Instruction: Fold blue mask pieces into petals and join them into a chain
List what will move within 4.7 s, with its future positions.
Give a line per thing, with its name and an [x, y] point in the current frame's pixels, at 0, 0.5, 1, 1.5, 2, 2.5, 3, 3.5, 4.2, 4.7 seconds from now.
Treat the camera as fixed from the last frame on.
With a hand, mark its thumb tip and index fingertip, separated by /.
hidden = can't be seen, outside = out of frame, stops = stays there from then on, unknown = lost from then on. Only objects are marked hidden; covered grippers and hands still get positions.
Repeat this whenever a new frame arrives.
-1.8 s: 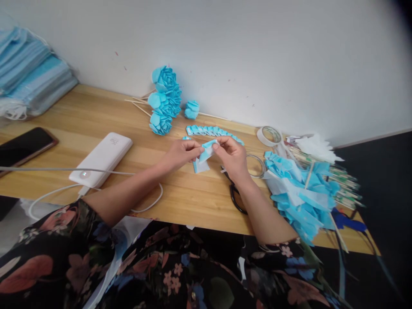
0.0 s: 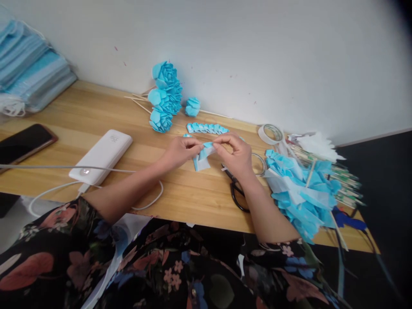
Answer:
blue and white mask piece: [207, 150] [202, 149] [204, 149] [204, 142] [205, 143] [208, 149] [208, 149] [203, 149] [206, 148] [202, 151]
left hand: [203, 146]/[201, 154] [205, 142]/[199, 150] [207, 145]/[202, 149] [203, 139]/[198, 144] [204, 139]/[199, 147] [206, 148]/[204, 153] [207, 146]/[201, 153] [204, 144]/[198, 151] [206, 146]/[201, 152] [206, 144]/[199, 148]
right hand: [214, 144]/[212, 145] [209, 147]/[205, 150] [210, 146]/[204, 150] [213, 145]/[210, 137] [210, 147]/[211, 133] [217, 141]/[213, 143] [215, 143]/[213, 143] [213, 145]/[210, 148] [215, 143]/[213, 142] [209, 148]/[205, 152]

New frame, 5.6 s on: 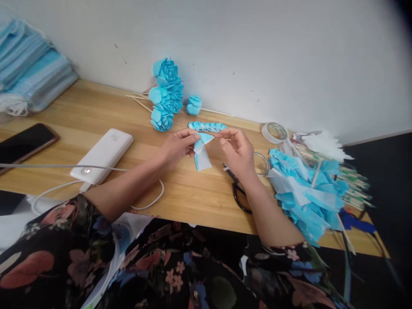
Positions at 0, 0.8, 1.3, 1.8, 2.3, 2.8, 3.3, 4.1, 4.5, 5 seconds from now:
blue and white mask piece: [203, 141] [206, 144] [210, 142] [214, 141] [211, 142] [211, 143] [211, 141] [209, 143] [211, 142] [207, 145]
left hand: [207, 137]/[198, 141] [206, 141]/[199, 145] [205, 140]/[203, 131] [205, 145]/[207, 146] [209, 149]/[207, 153] [207, 147]/[204, 151] [206, 138]/[201, 132] [208, 139]/[199, 147] [211, 149]/[199, 155] [207, 150]/[202, 147]
right hand: [220, 139]/[218, 134] [207, 146]/[210, 152] [213, 142]/[215, 150] [214, 142]/[216, 149] [211, 146]/[215, 154] [209, 147]/[215, 155] [212, 144]/[214, 152] [212, 145]/[214, 152] [213, 144]/[217, 153] [209, 148]/[215, 156]

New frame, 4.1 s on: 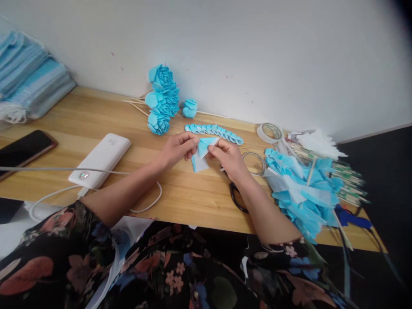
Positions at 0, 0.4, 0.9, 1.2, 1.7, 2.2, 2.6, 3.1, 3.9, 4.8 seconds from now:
left hand: [204, 141]/[195, 148] [207, 150]/[195, 157] [204, 152]/[198, 149] [203, 151]/[196, 151] [204, 151]/[197, 150] [202, 149]/[197, 150] [203, 149]/[198, 150] [205, 152]/[199, 154] [205, 152]/[199, 154] [206, 147]/[198, 149]
right hand: [208, 147]/[210, 153] [209, 145]/[213, 155] [205, 150]/[211, 157] [204, 151]/[210, 158] [204, 150]/[213, 157] [211, 142]/[211, 151] [208, 143]/[206, 143] [207, 146]/[210, 146] [208, 147]/[206, 147] [211, 145]/[199, 145]

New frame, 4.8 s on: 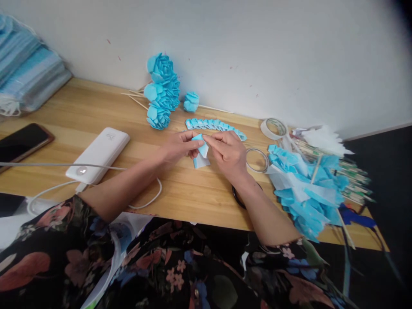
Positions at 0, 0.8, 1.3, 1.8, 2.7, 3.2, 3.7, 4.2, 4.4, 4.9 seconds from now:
right hand: [213, 141]/[200, 140] [210, 145]/[197, 142] [204, 145]/[201, 145] [204, 144]/[208, 146] [204, 144]/[206, 146] [205, 143]/[207, 146] [208, 142]/[210, 146] [208, 141]/[208, 144] [208, 141]/[209, 143] [208, 141]/[206, 138]

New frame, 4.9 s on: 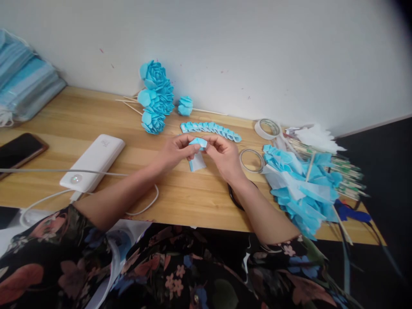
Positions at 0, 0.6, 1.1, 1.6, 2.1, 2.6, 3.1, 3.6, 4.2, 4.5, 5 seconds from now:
left hand: [204, 148]/[197, 149] [201, 142]/[192, 149] [200, 143]/[190, 151] [204, 148]/[195, 151] [198, 140]/[192, 148] [196, 140]/[191, 146] [202, 144]/[196, 148] [200, 147]/[193, 149] [198, 140]/[196, 143] [189, 129]/[185, 142] [202, 152]/[196, 142]

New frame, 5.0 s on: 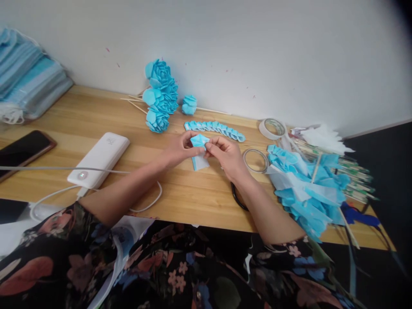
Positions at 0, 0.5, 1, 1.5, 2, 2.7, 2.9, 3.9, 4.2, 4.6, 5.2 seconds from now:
blue and white mask piece: [200, 141] [199, 143] [197, 142] [198, 143] [199, 143] [201, 148] [200, 149] [200, 148] [200, 147] [202, 148] [203, 151]
left hand: [206, 151]/[199, 141] [202, 148]/[199, 147] [199, 145]/[196, 145] [198, 146]/[196, 145] [198, 146]/[196, 146] [200, 152]/[195, 155] [200, 153]/[194, 155] [202, 153]/[196, 155] [202, 152]/[195, 154] [203, 151]/[199, 153] [203, 155]/[201, 157]
right hand: [205, 144]/[205, 148] [203, 145]/[205, 148] [220, 132]/[216, 129] [230, 168]/[226, 169] [228, 166]/[224, 168] [214, 146]/[208, 147] [209, 149]/[204, 150] [209, 151]/[201, 151] [210, 154]/[199, 152] [211, 147]/[209, 134] [205, 154]/[202, 139]

